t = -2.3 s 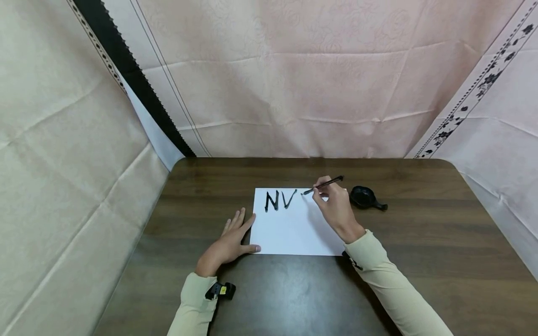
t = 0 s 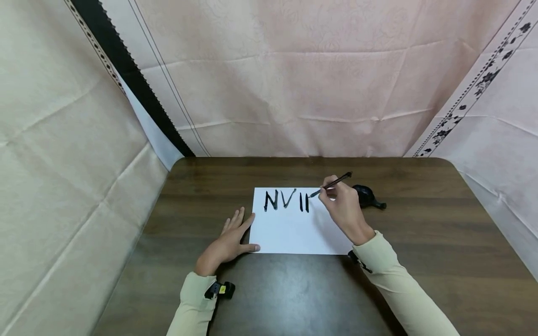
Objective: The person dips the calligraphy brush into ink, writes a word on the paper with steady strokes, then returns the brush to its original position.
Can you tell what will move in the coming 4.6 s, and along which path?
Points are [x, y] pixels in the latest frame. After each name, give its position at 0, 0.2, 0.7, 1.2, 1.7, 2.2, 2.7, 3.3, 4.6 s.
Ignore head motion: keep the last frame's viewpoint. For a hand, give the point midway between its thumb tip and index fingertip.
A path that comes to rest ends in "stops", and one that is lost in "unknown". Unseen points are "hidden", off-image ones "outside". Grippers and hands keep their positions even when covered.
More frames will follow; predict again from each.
dark calligraphy brush: [330, 185] [330, 185] [330, 185] [343, 187] [338, 197] [342, 192] [349, 179] [347, 183] [359, 180]
right hand: [321, 189] [321, 189] [321, 189] [332, 190] [329, 199] [329, 194] [337, 180] [337, 186] [347, 182]

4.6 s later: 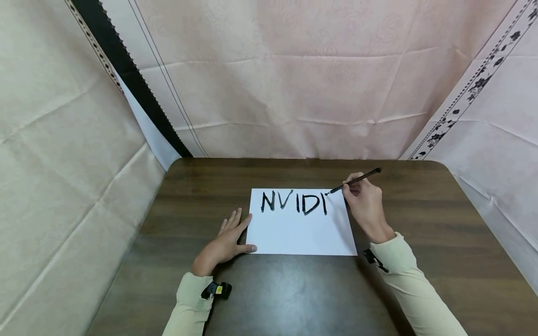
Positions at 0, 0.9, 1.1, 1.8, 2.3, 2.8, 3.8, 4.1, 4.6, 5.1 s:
dark calligraphy brush: [355, 181] [358, 194] [354, 207] [361, 182] [367, 190] [373, 192] [379, 191] [385, 191] [395, 178] [412, 149]
right hand: [344, 184] [347, 197] [343, 207] [349, 183] [357, 193] [361, 194] [365, 192] [369, 193] [380, 177] [396, 150]

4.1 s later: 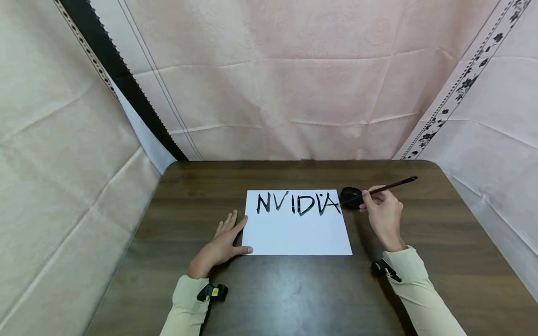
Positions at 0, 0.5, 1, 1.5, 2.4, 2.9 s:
dark calligraphy brush: [377, 190] [386, 177] [402, 148] [393, 127] [373, 189] [370, 198]
right hand: [362, 192] [372, 176] [387, 149] [385, 133] [368, 184] [367, 194]

